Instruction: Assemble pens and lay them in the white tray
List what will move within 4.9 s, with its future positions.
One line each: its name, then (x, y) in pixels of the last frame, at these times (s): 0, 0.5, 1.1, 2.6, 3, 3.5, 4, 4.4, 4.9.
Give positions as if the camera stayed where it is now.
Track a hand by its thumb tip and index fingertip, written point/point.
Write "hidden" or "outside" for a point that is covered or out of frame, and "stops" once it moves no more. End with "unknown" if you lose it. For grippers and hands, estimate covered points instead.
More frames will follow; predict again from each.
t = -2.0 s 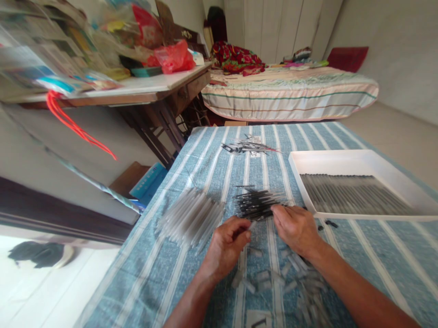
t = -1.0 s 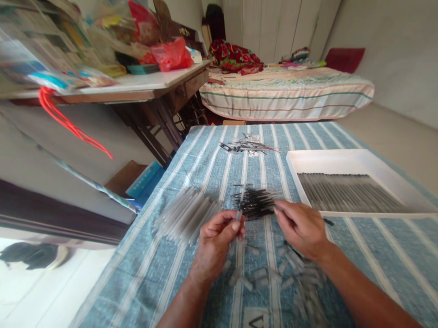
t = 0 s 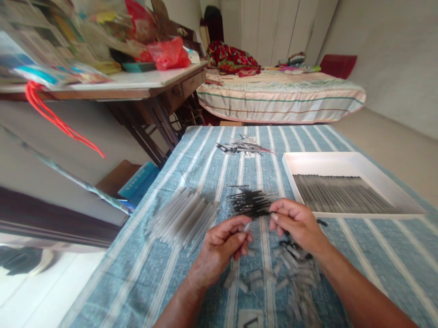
translucent grey pen barrel: (242, 237) (245, 241) (247, 239) (246, 248) (247, 247) (249, 243) stops
small black pen tip: (270, 213) (257, 222) (257, 224) (259, 239) (259, 239) hidden hidden hidden hidden
left hand: (247, 235)/(251, 222) (250, 238)/(255, 225) (251, 238)/(256, 229) (254, 251)/(257, 247) (255, 253)/(257, 246) (255, 250)/(256, 244) (258, 251)/(257, 246) (257, 250)/(256, 245) (258, 249)/(259, 247)
right hand: (272, 215)/(270, 215) (261, 223)/(256, 221) (261, 226)/(256, 225) (261, 241)/(261, 246) (259, 241)/(261, 245) (257, 234)/(268, 246) (257, 237)/(267, 247) (256, 234)/(267, 246) (257, 233)/(265, 244)

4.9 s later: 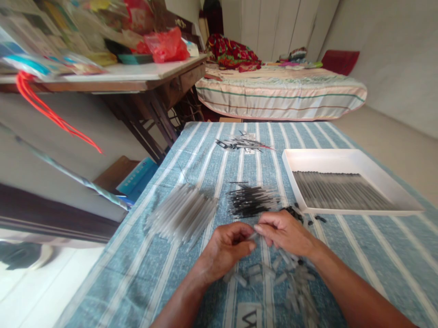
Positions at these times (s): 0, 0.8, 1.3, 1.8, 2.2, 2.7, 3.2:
translucent grey pen barrel: (248, 239) (239, 231) (227, 224) (226, 221) (221, 222) (222, 222) (226, 223)
small black pen tip: hidden hidden (226, 203) (222, 203) (204, 202) (199, 205) (204, 207)
left hand: (257, 244)/(258, 243) (247, 229)/(242, 233) (234, 216)/(229, 220) (232, 216)/(227, 221) (221, 210)/(217, 214) (218, 210)/(216, 212) (223, 212)/(220, 214)
right hand: (256, 229)/(264, 240) (280, 202)/(282, 212) (275, 212)/(276, 215) (268, 216)/(268, 220) (250, 253)/(254, 253) (253, 241)/(257, 249) (249, 241)/(255, 249)

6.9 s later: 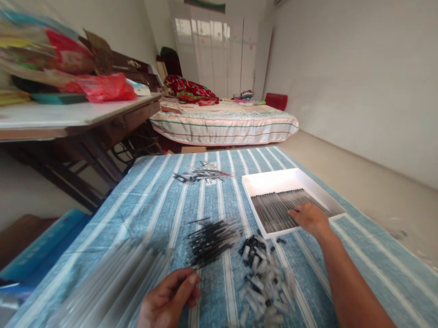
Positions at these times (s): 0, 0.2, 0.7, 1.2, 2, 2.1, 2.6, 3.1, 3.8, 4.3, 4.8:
translucent grey pen barrel: hidden hidden hidden (166, 272) (179, 284) (182, 285) (188, 292) (194, 298) (182, 303) (185, 293) (197, 298)
black pen refill: hidden hidden hidden (223, 263) (219, 258) (219, 254) (219, 258) (219, 268) hidden hidden hidden
small black pen tip: hidden hidden hidden hidden hidden hidden hidden hidden hidden (245, 259) (239, 269)
left hand: (197, 273)/(198, 276) (190, 274)/(191, 278) (170, 277)/(173, 273) (166, 288)/(167, 296) (185, 282)/(189, 274) (188, 285)/(195, 272) (196, 289)/(205, 284) (204, 298)/(212, 293) (183, 292)/(189, 266) (188, 288)/(193, 270) (202, 294)/(211, 276)
right hand: (292, 210)/(295, 217) (293, 206)/(297, 213) (236, 257)/(237, 263) (235, 265)/(233, 270) (236, 254)/(234, 261) (239, 245)/(237, 252) (239, 245)/(238, 252) (234, 252)/(231, 258) (207, 315)/(205, 320) (249, 259)/(252, 266) (242, 270)/(245, 281)

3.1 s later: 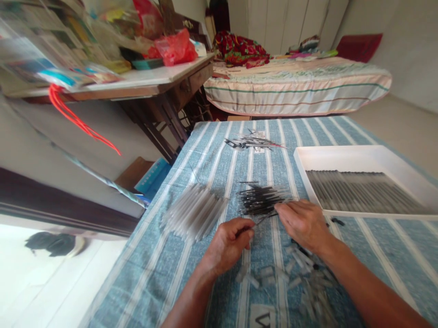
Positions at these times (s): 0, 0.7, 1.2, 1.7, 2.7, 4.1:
translucent grey pen barrel: (245, 231) (241, 229) (242, 224) (249, 231) (256, 238) (256, 238)
small black pen tip: hidden hidden (289, 218) (283, 224) (267, 234) (265, 235)
left hand: (253, 233)/(259, 233) (242, 222)/(245, 207) (244, 222)/(247, 211) (254, 230)/(259, 220) (261, 245)/(266, 240) (260, 244)/(261, 241)
right hand: (282, 209)/(277, 213) (253, 245)/(250, 248) (293, 219)/(295, 225) (286, 225)/(287, 234) (271, 235)/(273, 244) (267, 236)/(271, 242)

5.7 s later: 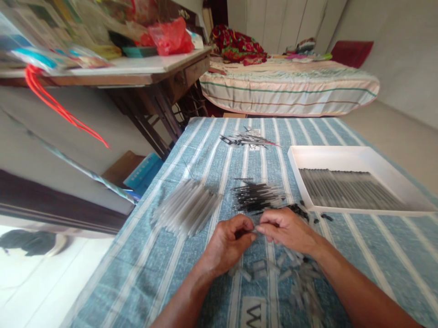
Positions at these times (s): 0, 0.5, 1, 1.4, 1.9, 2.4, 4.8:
translucent grey pen barrel: (250, 232) (251, 228) (231, 220) (224, 222) (222, 220) (224, 217) (347, 186)
small black pen tip: (257, 228) (242, 216) (226, 205) (215, 197) (196, 197) (199, 198) hidden
translucent grey pen cap: hidden hidden hidden (242, 242) (246, 239) (245, 234) hidden
left hand: (255, 235)/(253, 237) (254, 233)/(261, 237) (237, 215)/(232, 221) (228, 207)/(221, 211) (214, 202)/(209, 207) (217, 203)/(217, 205) unknown
right hand: (258, 229)/(265, 236) (257, 222)/(270, 235) (274, 247)/(276, 245) (246, 244)/(248, 245) (246, 241)/(248, 249) (245, 236)/(245, 244) (340, 183)/(339, 187)

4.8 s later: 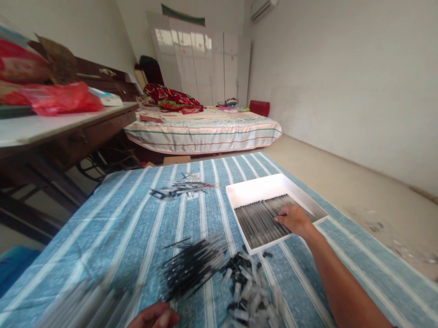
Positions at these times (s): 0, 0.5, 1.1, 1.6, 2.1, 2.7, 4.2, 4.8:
right hand: (277, 217)/(278, 221) (277, 218)/(282, 226) (269, 219)/(269, 224) (241, 258)/(246, 268) (249, 244)/(254, 255) (253, 261)/(256, 266) (273, 268)/(266, 266) (273, 274)/(262, 276)

